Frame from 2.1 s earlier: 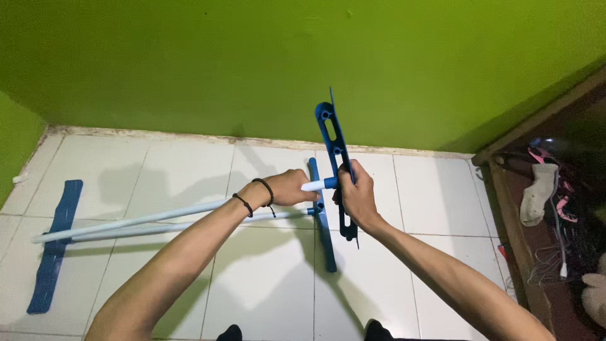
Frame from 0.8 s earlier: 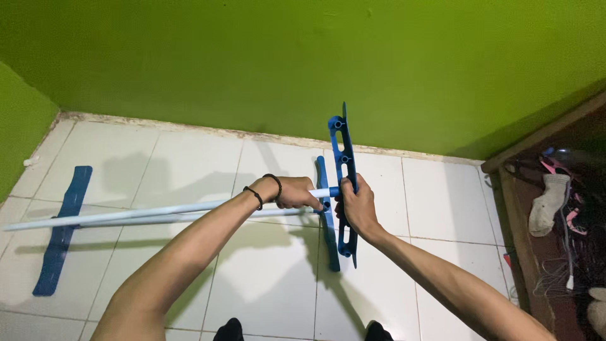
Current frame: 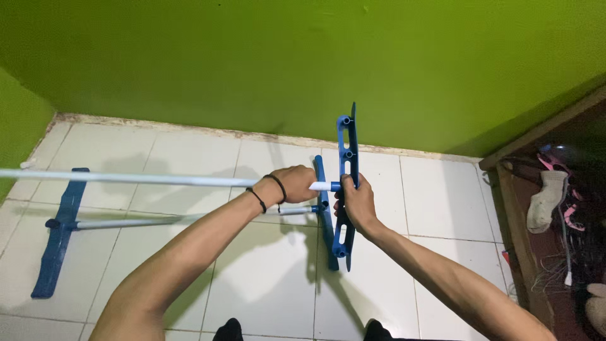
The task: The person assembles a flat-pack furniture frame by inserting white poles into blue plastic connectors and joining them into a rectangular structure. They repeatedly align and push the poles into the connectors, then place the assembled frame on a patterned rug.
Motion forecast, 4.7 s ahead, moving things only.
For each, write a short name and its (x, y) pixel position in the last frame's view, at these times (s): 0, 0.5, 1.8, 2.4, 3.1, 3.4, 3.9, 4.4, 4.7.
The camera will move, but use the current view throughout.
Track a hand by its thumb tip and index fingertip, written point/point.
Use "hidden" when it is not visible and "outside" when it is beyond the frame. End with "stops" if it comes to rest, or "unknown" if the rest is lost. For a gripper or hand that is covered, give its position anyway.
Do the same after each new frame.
white pole: (166, 180) (165, 170) (169, 165) (180, 198) (185, 209) (168, 154) (184, 204) (168, 196) (170, 166)
left hand: (312, 195)/(307, 192) (312, 188)/(305, 187) (314, 189)/(308, 186) (318, 201)/(310, 201) (317, 201)/(309, 201) (310, 182)/(307, 184) (321, 206)/(307, 205) (312, 195)/(305, 194) (309, 190)/(305, 189)

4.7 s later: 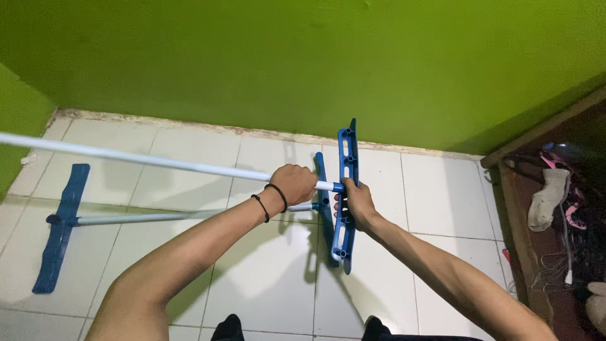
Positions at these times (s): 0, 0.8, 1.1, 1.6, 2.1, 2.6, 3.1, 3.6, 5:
white pole: (169, 163) (166, 185) (166, 171) (176, 204) (166, 166) (172, 206) (167, 175) (174, 200) (202, 189)
left hand: (308, 187)/(304, 187) (309, 192)/(303, 192) (308, 190)/(302, 189) (313, 199)/(305, 199) (308, 189)/(303, 186) (309, 201)/(295, 202) (309, 193)/(299, 191) (309, 200)/(293, 199) (326, 174)/(310, 177)

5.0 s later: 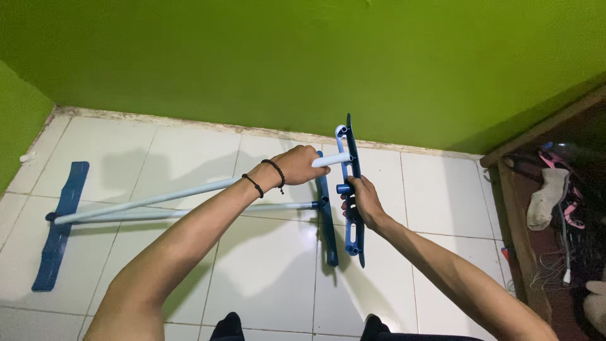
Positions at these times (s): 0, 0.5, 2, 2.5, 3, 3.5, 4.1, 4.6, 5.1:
white pole: (204, 189) (204, 183) (132, 208) (118, 176) hidden outside hidden hidden hidden
blue slotted plastic connector: (351, 189) (343, 190) (263, 235) (257, 236) (233, 258) stops
left hand: (327, 173)/(311, 176) (323, 163)/(306, 168) (234, 128)/(209, 153) (190, 110)/(168, 147) outside unknown
right hand: (352, 178)/(345, 183) (346, 180)/(344, 183) (260, 223)/(269, 218) (252, 225)/(269, 211) (125, 260)/(117, 227) (27, 322)/(19, 311) outside outside outside

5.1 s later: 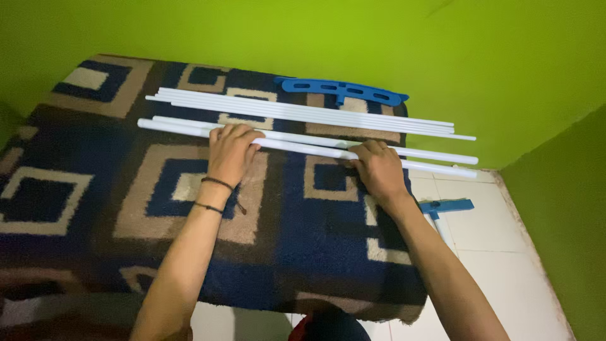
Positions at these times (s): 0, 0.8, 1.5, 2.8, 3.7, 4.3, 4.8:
blue slotted plastic connector: outside outside outside outside outside outside (418, 129)
left hand: (259, 145)/(263, 137) (266, 145)/(273, 134) (447, 227)/(454, 224) outside outside (573, 255)/(595, 262) (377, 109)/(395, 105)
right hand: (353, 162)/(352, 152) (352, 155)/(353, 138) (513, 242)/(525, 234) outside outside outside (465, 166)/(481, 140)

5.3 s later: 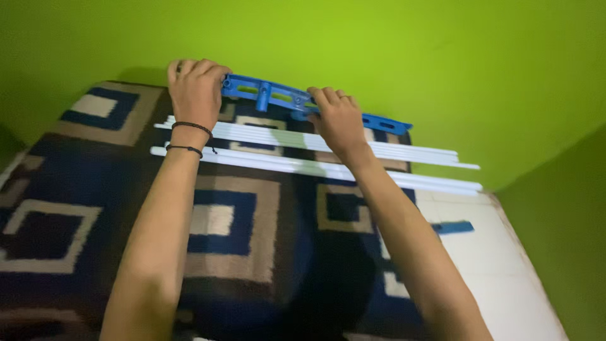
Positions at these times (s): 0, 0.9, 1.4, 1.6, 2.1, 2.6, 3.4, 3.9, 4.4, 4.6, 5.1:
blue slotted plastic connector: (263, 92) (241, 108) (238, 113) (238, 113) (238, 113) hidden hidden hidden hidden hidden hidden
white pole with two blue feet: (453, 227) (453, 227) (453, 227) (453, 227) (453, 227) (453, 227) outside outside outside outside outside
left hand: (219, 75)/(227, 73) (200, 102)/(210, 88) (221, 89)/(226, 72) (289, 77)/(302, 67) (571, 208)/(585, 206) outside outside outside outside outside outside
right hand: (310, 119)/(311, 92) (278, 117)/(275, 94) (318, 95)/(320, 74) (386, 107)/(393, 88) outside outside outside outside outside outside outside

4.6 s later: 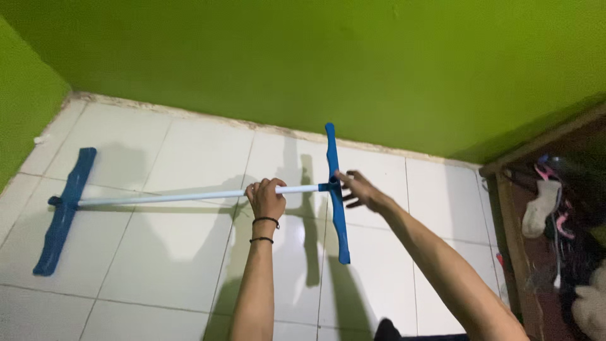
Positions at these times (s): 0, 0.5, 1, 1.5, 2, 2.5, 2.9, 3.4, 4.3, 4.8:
white pole with two blue feet: (201, 196) (214, 189) (221, 191) (216, 186) (225, 193) stops
left hand: (277, 193)/(284, 188) (314, 191)/(309, 184) (318, 196)/(311, 197) (314, 192)/(315, 193) (319, 192)/(317, 199) (320, 201)/(319, 203) (320, 193)/(315, 205) (320, 195)/(314, 206) (321, 194)/(315, 206) (321, 196)/(320, 202)
right hand: (338, 172)/(347, 175) (321, 173)/(332, 172) (328, 196)/(342, 174) (330, 191)/(343, 170) (334, 179)/(340, 199) (331, 208)/(347, 179) (336, 182)/(340, 202) (335, 225)/(344, 180) (336, 224)/(345, 179) (338, 188)/(343, 199)

